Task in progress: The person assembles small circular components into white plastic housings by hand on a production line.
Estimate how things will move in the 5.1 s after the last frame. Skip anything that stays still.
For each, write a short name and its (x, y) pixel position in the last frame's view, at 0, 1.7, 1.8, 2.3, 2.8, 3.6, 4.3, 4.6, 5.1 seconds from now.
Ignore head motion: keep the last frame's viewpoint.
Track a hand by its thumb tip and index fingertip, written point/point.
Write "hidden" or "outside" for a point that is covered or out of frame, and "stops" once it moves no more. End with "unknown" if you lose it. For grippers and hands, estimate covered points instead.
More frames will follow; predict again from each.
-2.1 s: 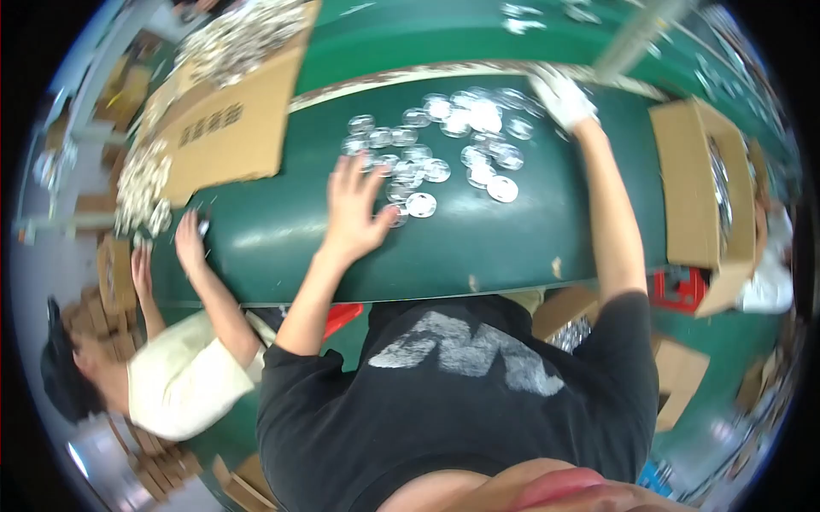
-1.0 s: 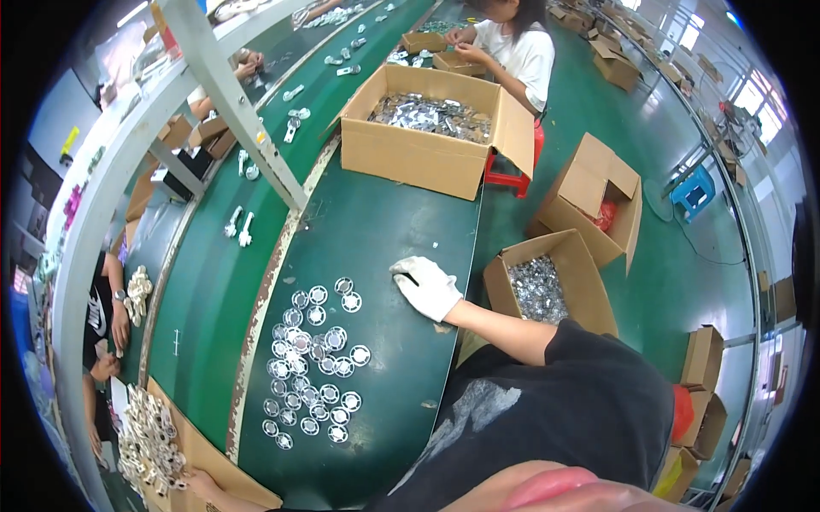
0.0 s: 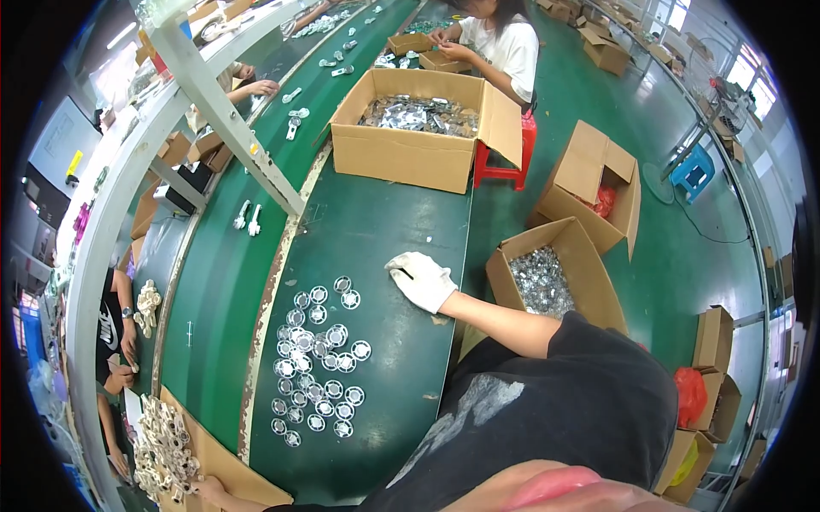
open cardboard box of shiny parts: (551, 275) (551, 275) (551, 275) (551, 275) (533, 297) (534, 297) (528, 290) (523, 282) (483, 323)
left hand: (203, 478)/(191, 482) (305, 413)/(275, 412) (314, 404)/(284, 399) (346, 421)/(301, 406) (347, 424)/(303, 406) (334, 417)/(305, 399) (331, 416)/(310, 401) (334, 407)/(316, 391) (336, 403)/(317, 389)
right hand: (394, 273)/(390, 270) (352, 259)/(349, 237) (330, 269)/(324, 246) (431, 225)/(429, 209) (493, 321)/(509, 310) (497, 340)/(496, 336) (496, 337)/(499, 334) (520, 258)/(524, 252) (313, 233)/(303, 222)

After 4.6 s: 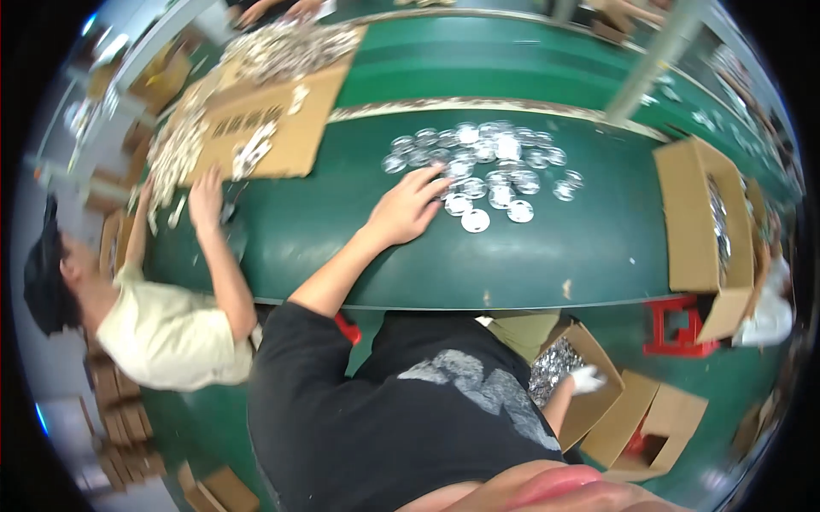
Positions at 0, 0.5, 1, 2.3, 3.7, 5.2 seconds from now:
open cardboard box of shiny parts: (570, 378) (557, 344) stops
white plastic fan housing: hidden hidden hidden (296, 137) (477, 187) (477, 214)
round silver grille: hidden hidden hidden hidden (374, 232) (460, 209)
left hand: (437, 204)/(453, 180) (444, 205)/(457, 180) (452, 221)/(462, 185) (293, 137)/(289, 134) (369, 210)/(369, 208) (445, 223)/(454, 185)
right hand: (598, 369)/(603, 372) (618, 146)/(620, 133) (600, 152)/(596, 149) (587, 152)/(585, 148) (461, 196)/(461, 195) (467, 222)/(466, 225)

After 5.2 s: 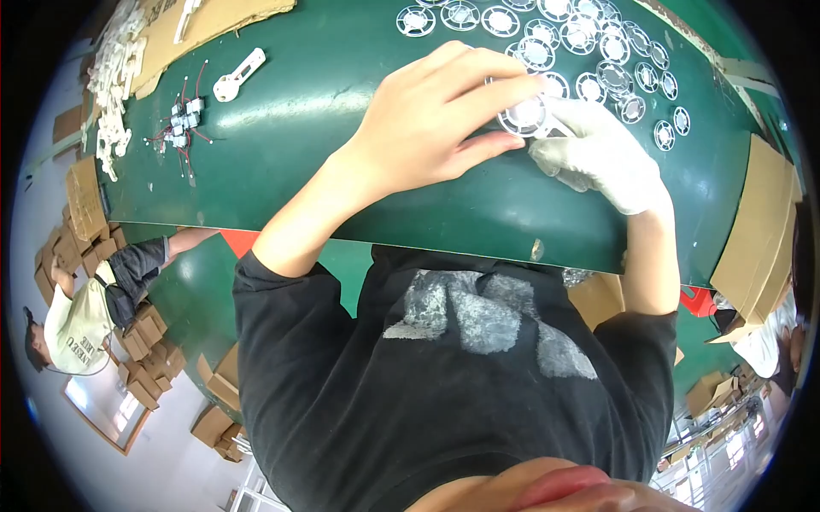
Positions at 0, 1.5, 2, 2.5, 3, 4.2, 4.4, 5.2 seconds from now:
white plastic fan housing: (545, 120) (537, 101) (484, 99) (310, 26) stops
white plastic fan housing: outside outside outside outside (533, 78) (538, 101) (538, 115) (464, 115)
round silver grille: (523, 111) (531, 112) (462, 78) (287, 27) stops
round silver grille: hidden hidden hidden (447, 57) (447, 57) (516, 87) (516, 106) (448, 95)
left hand: (499, 134)/(534, 85) (526, 134)/(551, 56) (456, 59)/(470, 51) outside (478, 88)/(472, 29) (507, 116)/(524, 77) (500, 129)/(528, 90) (439, 79)/(453, 67)
right hand: (538, 146)/(532, 144) (510, 129)/(497, 102) (495, 142)/(497, 100) (509, 117)/(501, 77) (535, 92)/(546, 64) (529, 110)/(537, 102) (516, 128)/(523, 132) (485, 156)/(490, 104)

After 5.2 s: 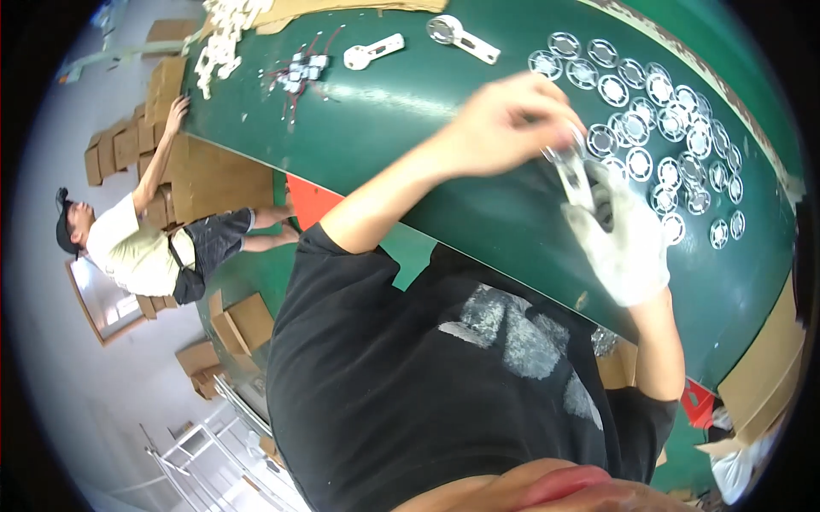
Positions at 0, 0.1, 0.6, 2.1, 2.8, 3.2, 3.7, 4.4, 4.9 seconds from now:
white plastic fan housing: (570, 166) (496, 84) (397, 66) stops
white plastic fan housing: (373, 51) (373, 51) (363, 34) (631, 178) (623, 180) (607, 194) (465, 55) stops
white plastic fan housing: outside outside outside outside outside outside (425, 4) (620, 162) (643, 165)
round silver grille: (562, 145) (477, 72) (405, 54) stops
round silver grille: hidden hidden hidden (623, 162) (616, 186) (538, 108) (444, 46) stops
left hand: (561, 128)/(574, 122) (486, 64)/(491, 54) (366, 51)/(362, 38) (599, 176)/(642, 143) (590, 201)/(644, 156) (602, 209)/(626, 193) outside (636, 188)/(596, 107) (551, 83)/(557, 50)
right hand: (575, 207)/(592, 164) (583, 202)/(599, 159) (592, 193)/(597, 158) (632, 184)/(637, 161) (595, 194)/(597, 183) (582, 210)/(583, 176) (604, 188)/(610, 155) (590, 197)/(619, 148) (621, 185)/(617, 191)

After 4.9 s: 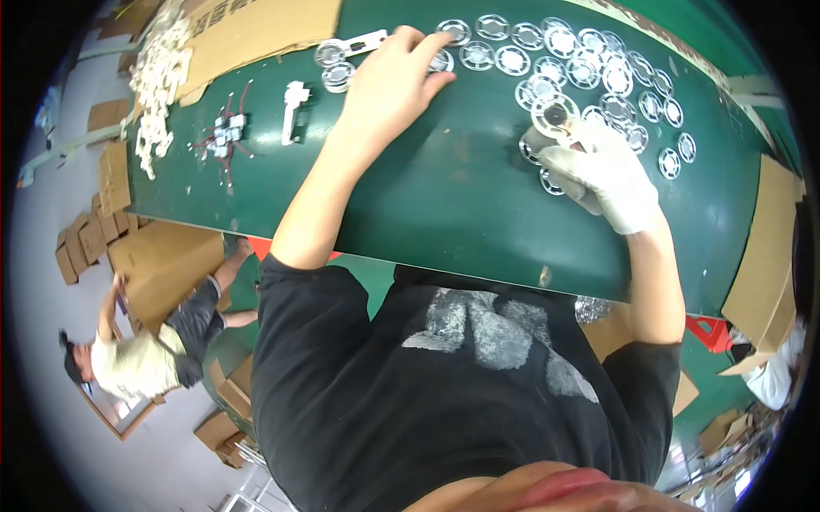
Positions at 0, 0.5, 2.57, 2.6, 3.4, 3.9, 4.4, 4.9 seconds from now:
white plastic fan housing: (562, 124) (549, 153) (372, 112) stops
round silver grille: (438, 61) (533, 140) (353, 101) stops
left hand: (453, 75)/(450, 40) (521, 166)/(539, 103) (348, 64)/(315, 37) (338, 52)/(307, 28) outside outside outside outside
right hand: (544, 153)/(544, 159) (531, 187)/(556, 206) (545, 163)/(540, 144) (554, 159)/(550, 140) (683, 136)/(678, 122) (677, 96)/(667, 85) (665, 91)/(657, 82) (672, 117)/(665, 107)

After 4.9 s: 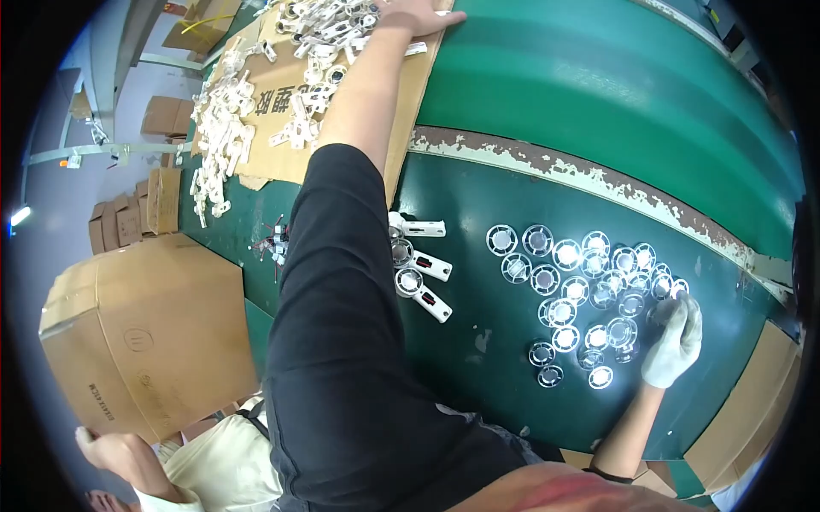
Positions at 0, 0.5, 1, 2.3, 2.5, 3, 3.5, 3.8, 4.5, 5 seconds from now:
white plastic fan housing: hidden hidden hidden hidden hidden hidden hidden hidden (621, 342) (623, 323)
pile of white plastic fan housings: (327, 58) (310, 93) (339, 124) (365, 137) (365, 137) (364, 144) (316, 162) (315, 165) (328, 190) (328, 190)
left hand: (469, 18)/outside (404, 37)/(393, 25) (353, 33)/(338, 24) outside (367, 11)/outside (341, 78)/(325, 51) (415, 98)/(404, 62) (420, 143)/(421, 118) (570, 330)/(602, 323) (516, 275)/(522, 262)
right hand: (681, 307)/(679, 294) (682, 299)/(681, 285) (683, 297)/(683, 283) (684, 321)/(683, 306) (680, 315)/(679, 301) (674, 283)/(675, 267) (672, 275)/(667, 260) (670, 273)/(667, 259) (645, 333)/(623, 300) (602, 341)/(600, 318)

